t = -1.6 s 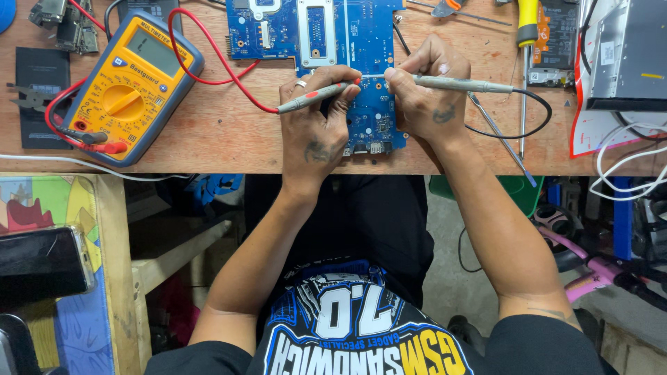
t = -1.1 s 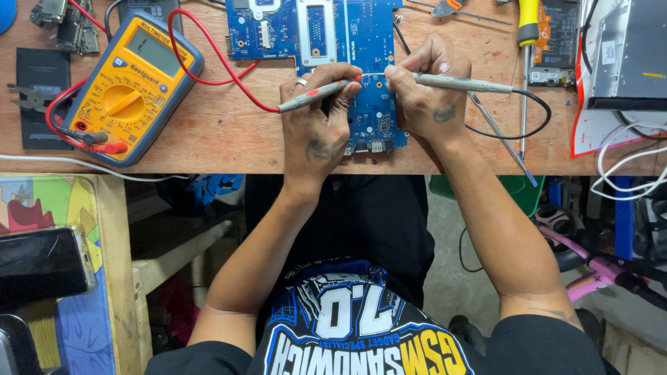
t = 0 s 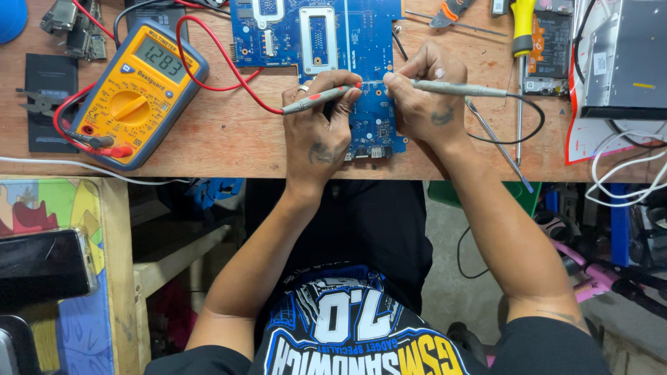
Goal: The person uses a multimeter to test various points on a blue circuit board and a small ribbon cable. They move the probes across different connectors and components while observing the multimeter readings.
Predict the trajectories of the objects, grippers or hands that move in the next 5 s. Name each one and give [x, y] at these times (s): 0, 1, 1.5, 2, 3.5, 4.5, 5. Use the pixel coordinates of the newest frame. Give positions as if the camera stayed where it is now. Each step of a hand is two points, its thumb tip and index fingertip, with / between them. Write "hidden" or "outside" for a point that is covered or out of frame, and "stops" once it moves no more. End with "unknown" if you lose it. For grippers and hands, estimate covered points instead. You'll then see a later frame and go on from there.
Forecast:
grey multimeter probe with red lead: [320, 98] [318, 70] [317, 70] [317, 70] [316, 71] [311, 74] [310, 74]
grey multimeter probe with black lead: [448, 89] [452, 73] [453, 74] [453, 74] [451, 72] [446, 76] [443, 77]
left hand: [361, 89]/[356, 83] [361, 69]/[358, 76] [362, 69]/[361, 76] [361, 68]/[362, 75] [360, 68]/[361, 75] [354, 70]/[349, 75] [354, 71]/[352, 75]

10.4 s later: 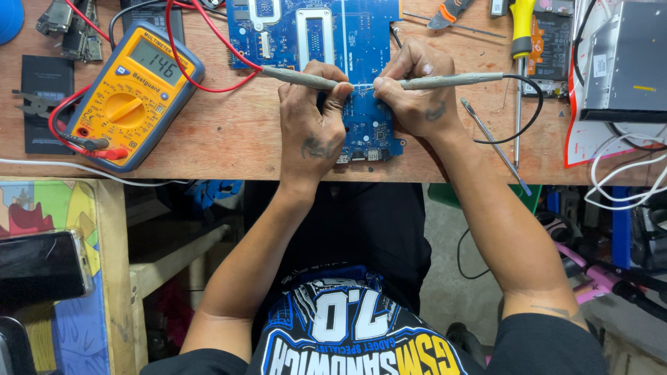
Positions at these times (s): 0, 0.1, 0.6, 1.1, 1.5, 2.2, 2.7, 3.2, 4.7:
grey multimeter probe with black lead: [441, 81] [440, 81] [440, 81] [441, 82] [439, 81] [446, 76] [447, 77] [445, 77] [422, 133]
right hand: [378, 79]/[393, 80] [377, 79]/[392, 80] [376, 79]/[392, 80] [377, 79]/[392, 80] [377, 78]/[392, 79] [382, 79]/[397, 81] [382, 79]/[398, 81] [381, 79]/[396, 80] [380, 98]/[390, 104]

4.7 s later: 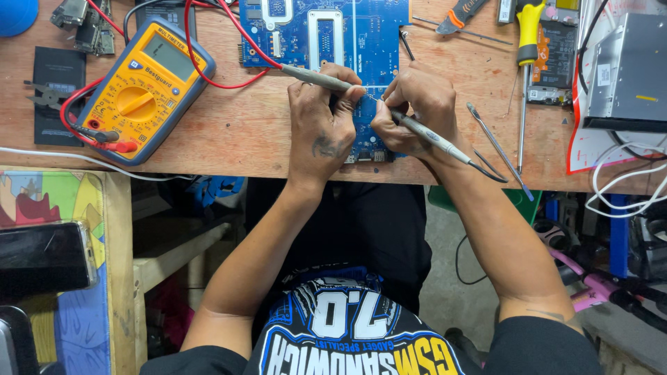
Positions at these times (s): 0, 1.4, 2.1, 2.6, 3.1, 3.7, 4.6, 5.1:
grey multimeter probe with red lead: [321, 80] [232, 31] outside [252, 25] [246, 21] [252, 25] [259, 30] [264, 32]
grey multimeter probe with black lead: [427, 134] [409, 9] [409, 1] outside outside outside [412, 1] [411, 7]
left hand: [364, 85]/[359, 89] [289, 12]/[295, 17] outside/[298, 8] [313, 17]/[301, 7] [310, 22]/[302, 16] [311, 25]/[307, 17] [311, 17]/[309, 16] [314, 26]/[314, 22]
right hand: [387, 98]/[397, 104] [345, 19]/[346, 15] [338, 22]/[348, 18] [336, 19]/[343, 6] outside/[362, 1] outside [360, 0]/[372, 8] [353, 8]/[368, 15]

